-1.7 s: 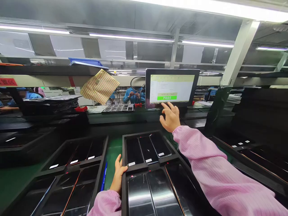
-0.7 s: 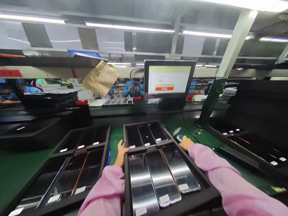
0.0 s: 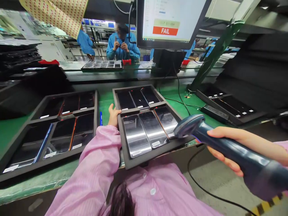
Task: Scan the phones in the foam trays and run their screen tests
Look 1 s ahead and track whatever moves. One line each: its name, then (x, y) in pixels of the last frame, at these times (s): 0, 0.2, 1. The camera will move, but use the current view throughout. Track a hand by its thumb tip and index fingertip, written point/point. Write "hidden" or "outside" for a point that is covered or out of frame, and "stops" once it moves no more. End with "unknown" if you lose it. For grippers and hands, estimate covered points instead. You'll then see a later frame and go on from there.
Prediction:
right hand: (202, 132)/(213, 147) (201, 132)/(204, 145) (201, 126)/(207, 141)

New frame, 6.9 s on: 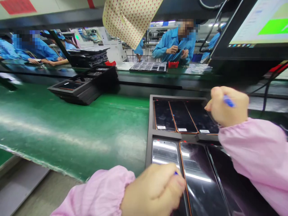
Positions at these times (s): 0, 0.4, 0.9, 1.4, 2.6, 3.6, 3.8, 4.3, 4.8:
blue marker pen: (228, 101) (195, 111) (190, 127) (189, 121) (235, 118) outside outside hidden outside
blue pen cap: (176, 174) (163, 122) (168, 129) hidden (158, 121) stops
black foam tray of phones: (191, 144) (191, 144) (191, 144) (191, 144) (192, 138) (190, 146) (190, 147) (190, 153) (186, 153)
left hand: (181, 164)/(173, 184) (178, 130)/(166, 127) (180, 133)/(169, 135) (162, 116)/(158, 127) (161, 116)/(156, 127) unknown
right hand: (202, 95)/(194, 108) (174, 113)/(182, 116) (176, 114)/(176, 121) (171, 120)/(176, 128) (206, 116)/(216, 123) outside outside outside outside

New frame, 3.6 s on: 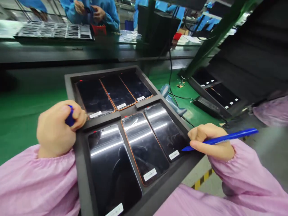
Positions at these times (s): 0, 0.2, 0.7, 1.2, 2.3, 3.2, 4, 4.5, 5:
handheld barcode scanner: (171, 101) (171, 101) (171, 101) (171, 101) (171, 101) (167, 99) (158, 105) (150, 107) (144, 113)
blue marker pen: (220, 139) (220, 139) (227, 191) (202, 169) hidden (73, 104) hidden hidden hidden
blue pen cap: (71, 115) (71, 115) (70, 117) (71, 116) (123, 150) (67, 66) hidden hidden hidden
black foam tray of phones: (126, 123) (127, 124) (130, 128) (130, 128) (132, 126) stops
right hand: (190, 141)/(207, 147) (188, 140)/(208, 149) (182, 170)/(198, 187) (169, 163)/(189, 182) (187, 137)/(180, 159) (167, 106)/(164, 95) (139, 91)/(137, 103) (136, 94)/(134, 105) (128, 92)/(125, 106)

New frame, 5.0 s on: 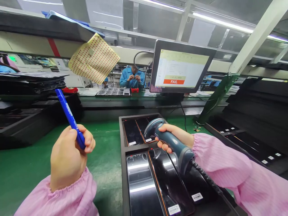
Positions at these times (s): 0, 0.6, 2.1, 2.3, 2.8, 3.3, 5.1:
handheld barcode scanner: (170, 142) (172, 144) (219, 152) (238, 178) outside outside outside
blue marker pen: (70, 119) (64, 117) hidden hidden hidden hidden hidden
blue pen cap: (60, 97) (52, 95) hidden hidden hidden hidden hidden
right hand: (158, 130)/(157, 138) (155, 133)/(153, 141) (199, 137)/(194, 142) (221, 166)/(217, 175) outside outside (247, 213)/outside

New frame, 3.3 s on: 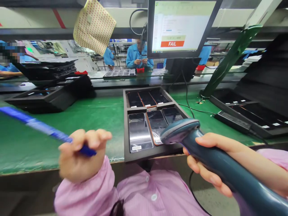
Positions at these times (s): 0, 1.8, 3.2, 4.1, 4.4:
handheld barcode scanner: (220, 163) (238, 156) (224, 149) (161, 105) (148, 101)
blue marker pen: (47, 130) hidden (110, 127) (112, 132) (111, 134)
blue pen cap: (14, 114) hidden (104, 120) (104, 124) (104, 126)
right hand: (188, 141)/(189, 161) (207, 135)/(214, 159) (205, 134)/(210, 160) (150, 94)/(147, 101) (140, 94)/(138, 99)

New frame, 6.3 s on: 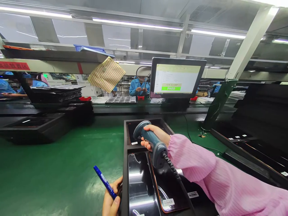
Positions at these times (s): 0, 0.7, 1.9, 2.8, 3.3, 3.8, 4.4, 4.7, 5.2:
handheld barcode scanner: (151, 140) (176, 143) (168, 142) (167, 143) (167, 141) (168, 142) (168, 138) (167, 140) (173, 137)
right hand: (143, 130)/(141, 137) (165, 133)/(164, 140) (159, 132)/(158, 139) (157, 133)/(157, 140) (158, 131)/(157, 138) (158, 133)/(157, 140) (158, 129)/(157, 135) (158, 131)/(157, 138) (165, 128)/(163, 134)

